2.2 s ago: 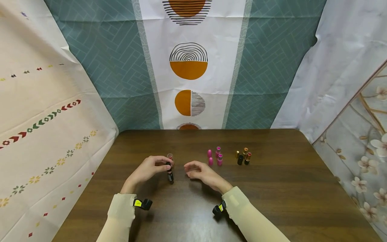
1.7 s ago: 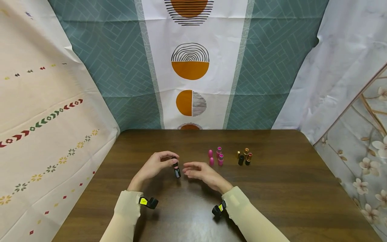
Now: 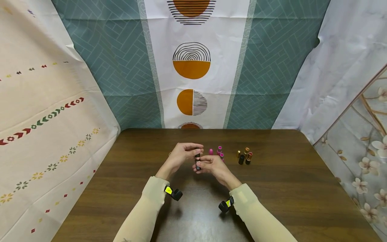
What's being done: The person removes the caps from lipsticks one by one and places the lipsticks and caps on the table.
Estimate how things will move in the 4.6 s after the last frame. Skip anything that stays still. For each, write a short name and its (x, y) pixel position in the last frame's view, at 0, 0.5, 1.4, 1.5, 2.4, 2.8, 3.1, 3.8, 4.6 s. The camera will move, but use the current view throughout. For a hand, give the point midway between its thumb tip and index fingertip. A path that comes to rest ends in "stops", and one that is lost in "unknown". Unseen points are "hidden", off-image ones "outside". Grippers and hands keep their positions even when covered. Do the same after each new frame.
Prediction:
black lipstick with pink tip: (198, 165) (200, 163) (203, 163) (203, 162) (218, 160) (222, 163) (222, 165) (222, 167) (222, 168)
black lipstick cap: (197, 155) (199, 152) (194, 144) (195, 145) (207, 159) (210, 164) (212, 166) stops
left hand: (199, 149) (201, 147) (195, 137) (196, 138) (209, 152) (213, 159) (216, 162) (218, 168) (217, 168)
right hand: (193, 163) (196, 161) (200, 165) (201, 164) (216, 161) (219, 163) (220, 165) (220, 169) (221, 170)

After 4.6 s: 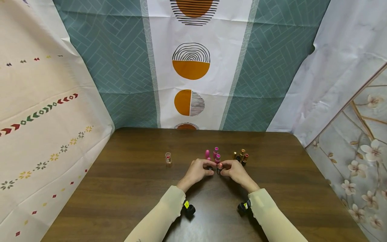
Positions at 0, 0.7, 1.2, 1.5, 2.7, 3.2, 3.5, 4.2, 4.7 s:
gold lipstick with red tip: (169, 160) (169, 160) (169, 160) (169, 160) (169, 160) (169, 160) (169, 160) (172, 163) (178, 161)
clear lipstick cap: (168, 155) (168, 155) (168, 155) (168, 155) (168, 155) (168, 155) (168, 155) (172, 157) (177, 155)
left hand: (214, 169) (207, 155) (201, 150) (197, 149) (177, 149) (173, 153) (172, 156) (172, 156) (178, 154)
right hand: (218, 171) (221, 155) (217, 154) (213, 154) (201, 159) (194, 161) (192, 163) (189, 164) (188, 164)

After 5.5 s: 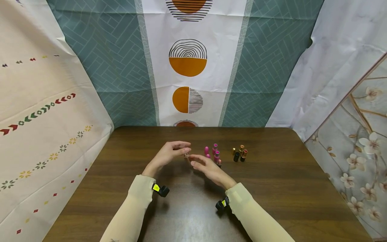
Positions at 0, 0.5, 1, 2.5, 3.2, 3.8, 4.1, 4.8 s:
gold lipstick with red tip: (187, 158) (192, 160) (197, 159) (199, 156) (199, 155) (204, 153) (208, 152) (216, 152)
clear lipstick cap: (186, 153) (192, 155) (196, 153) (199, 150) (194, 143) (193, 143) (195, 146) (200, 152)
left hand: (188, 148) (194, 148) (199, 146) (202, 142) (197, 134) (196, 134) (197, 137) (202, 144)
right hand: (189, 159) (191, 158) (194, 158) (196, 157) (196, 159) (201, 156) (205, 155) (213, 155)

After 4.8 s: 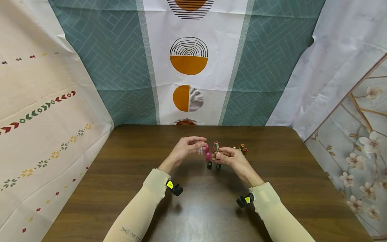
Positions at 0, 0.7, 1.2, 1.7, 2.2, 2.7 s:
gold lipstick with red tip: (217, 151) (221, 160) (221, 167) (220, 170) stops
clear lipstick cap: (201, 151) (208, 164) (207, 172) (209, 175) stops
left hand: (203, 143) (211, 158) (213, 167) (214, 172) stops
right hand: (214, 153) (219, 165) (218, 171) (219, 174) stops

